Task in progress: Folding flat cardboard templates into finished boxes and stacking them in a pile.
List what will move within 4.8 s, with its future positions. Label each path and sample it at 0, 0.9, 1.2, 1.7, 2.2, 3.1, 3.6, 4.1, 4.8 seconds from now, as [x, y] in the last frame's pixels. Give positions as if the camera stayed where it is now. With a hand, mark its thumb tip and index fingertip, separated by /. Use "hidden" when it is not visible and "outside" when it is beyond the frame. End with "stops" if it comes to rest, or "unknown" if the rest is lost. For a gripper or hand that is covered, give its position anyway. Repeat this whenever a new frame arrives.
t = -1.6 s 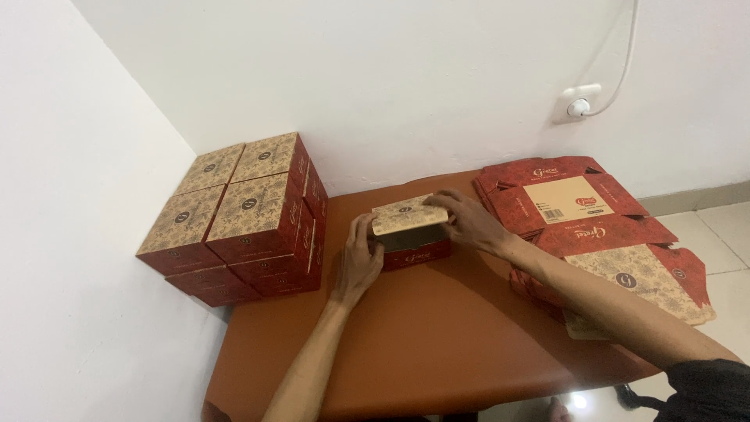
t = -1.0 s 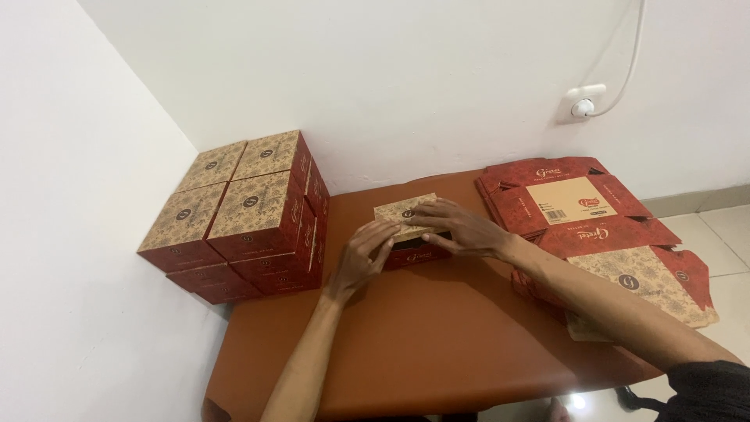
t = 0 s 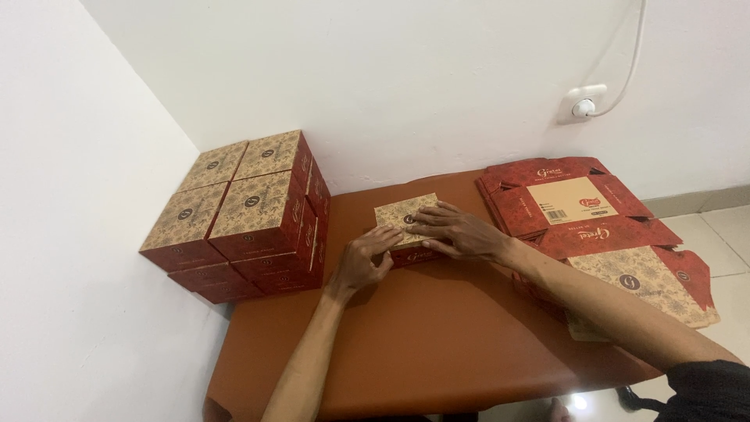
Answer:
red and tan patterned cardboard box: [411, 230] [411, 229] [411, 230] [403, 241] [403, 248] [404, 272] [266, 358] [218, 326] [215, 328]
left hand: [388, 254]/[402, 237] [384, 259]/[401, 240] [387, 259]/[402, 241] [405, 262]/[398, 219] [388, 239]/[398, 212] [419, 304]/[402, 257] [300, 369]/[269, 337] [245, 334]/[222, 309] [358, 312]/[352, 282]
right hand: [424, 244]/[407, 230] [423, 244]/[407, 232] [422, 244]/[407, 233] [418, 255]/[404, 247] [412, 243]/[402, 248] [438, 203]/[428, 208] [423, 228]/[420, 221] [422, 228]/[418, 220] [444, 199]/[459, 209]

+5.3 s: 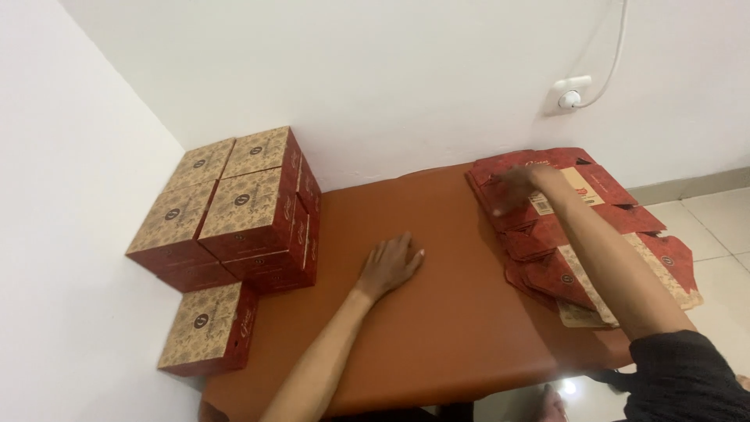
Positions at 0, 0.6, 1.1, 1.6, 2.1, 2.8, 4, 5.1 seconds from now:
red and tan flat cardboard box template: [589, 227] [585, 225] [580, 212] [531, 181] [429, 171] [410, 207] [403, 221] [409, 221]
left hand: [420, 253]/[408, 248] [416, 252]/[407, 257] [416, 256]/[409, 255] [415, 254]/[409, 248] [399, 230]/[372, 200] [371, 227]/[358, 211] [394, 233]/[375, 220] [401, 290]/[407, 249]
right hand: [496, 215]/[499, 179] [535, 229]/[509, 188] [522, 189]/[508, 184] [503, 116]/[476, 92] [489, 124]/[501, 98] [458, 175]/[449, 160] [442, 249]/[436, 246] [453, 265]/[433, 252]

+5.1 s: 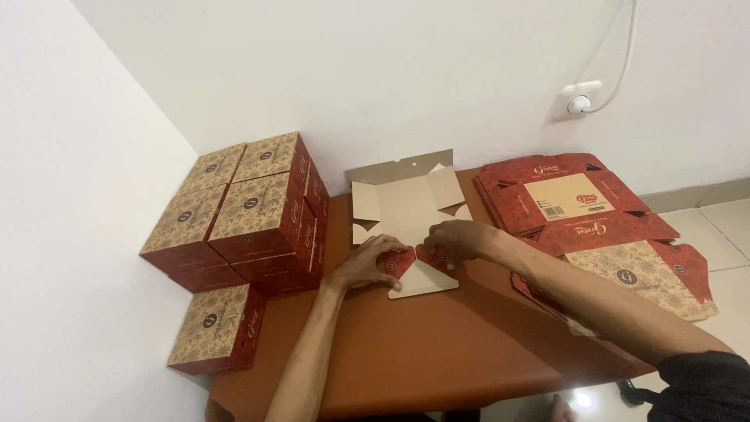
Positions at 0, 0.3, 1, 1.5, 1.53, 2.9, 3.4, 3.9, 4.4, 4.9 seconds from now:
left hand: [402, 293]/[408, 252] [394, 270]/[405, 234] [411, 298]/[396, 271] [412, 285]/[397, 271] [412, 286]/[397, 272] [379, 244]/[355, 216] [403, 256]/[393, 237] [378, 238]/[372, 233] [419, 294]/[413, 286] [388, 230]/[387, 230]
right hand: [454, 269]/[434, 255] [446, 270]/[431, 255] [433, 269]/[421, 255] [433, 260]/[437, 245] [438, 263]/[444, 246] [456, 205]/[442, 187] [436, 231]/[420, 228] [436, 231]/[417, 223] [464, 226]/[464, 211] [447, 249]/[427, 224]

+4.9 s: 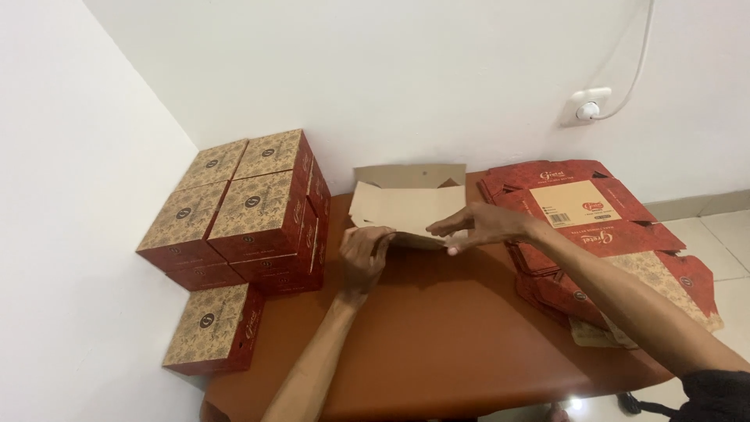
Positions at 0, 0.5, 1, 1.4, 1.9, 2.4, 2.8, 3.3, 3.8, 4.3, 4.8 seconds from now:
red and tan flat cardboard box template: [409, 217] [406, 210] [416, 227] [415, 237] [414, 240] [414, 239] [415, 239] [406, 231] [411, 245] stops
left hand: [392, 231]/[391, 231] [374, 225]/[339, 206] [385, 232]/[366, 213] [383, 243]/[367, 231] [415, 255]/[387, 224] [414, 256]/[379, 224] [408, 256]/[374, 212] [379, 228]/[364, 213] [389, 250]/[382, 256] [428, 275]/[417, 238] [431, 268]/[422, 239]
right hand: [451, 252]/[432, 225] [451, 203]/[451, 206] [446, 207]/[452, 172] [423, 237]/[419, 218] [420, 250]/[413, 231] [423, 253]/[414, 231] [435, 247]/[432, 200] [443, 197]/[457, 213] [431, 225]/[438, 242] [423, 235]/[422, 234] [417, 228]/[406, 220]

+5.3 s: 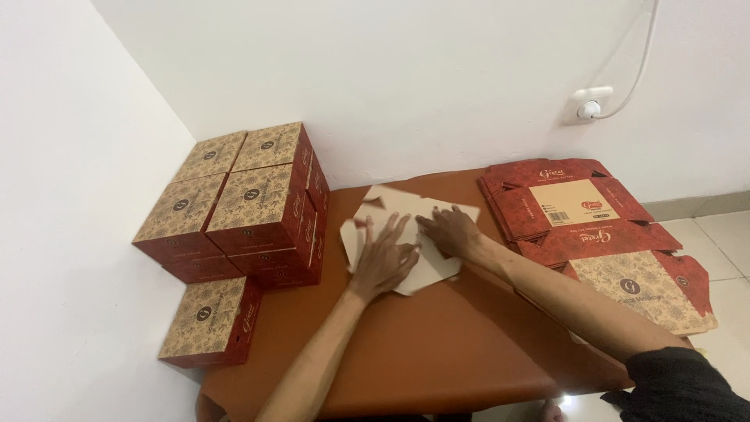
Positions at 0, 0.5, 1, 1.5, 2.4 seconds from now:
red and tan flat cardboard box template: [407, 238] [416, 252] [403, 238] [414, 248] [415, 247]
left hand: [418, 248]/[416, 249] [407, 265]/[400, 249] [377, 233]/[387, 229] [419, 269]/[414, 248] [421, 271]/[419, 249]
right hand: [429, 229]/[420, 220] [414, 238]/[436, 246] [437, 232]/[454, 225] [451, 217]/[440, 217] [440, 194]/[437, 206]

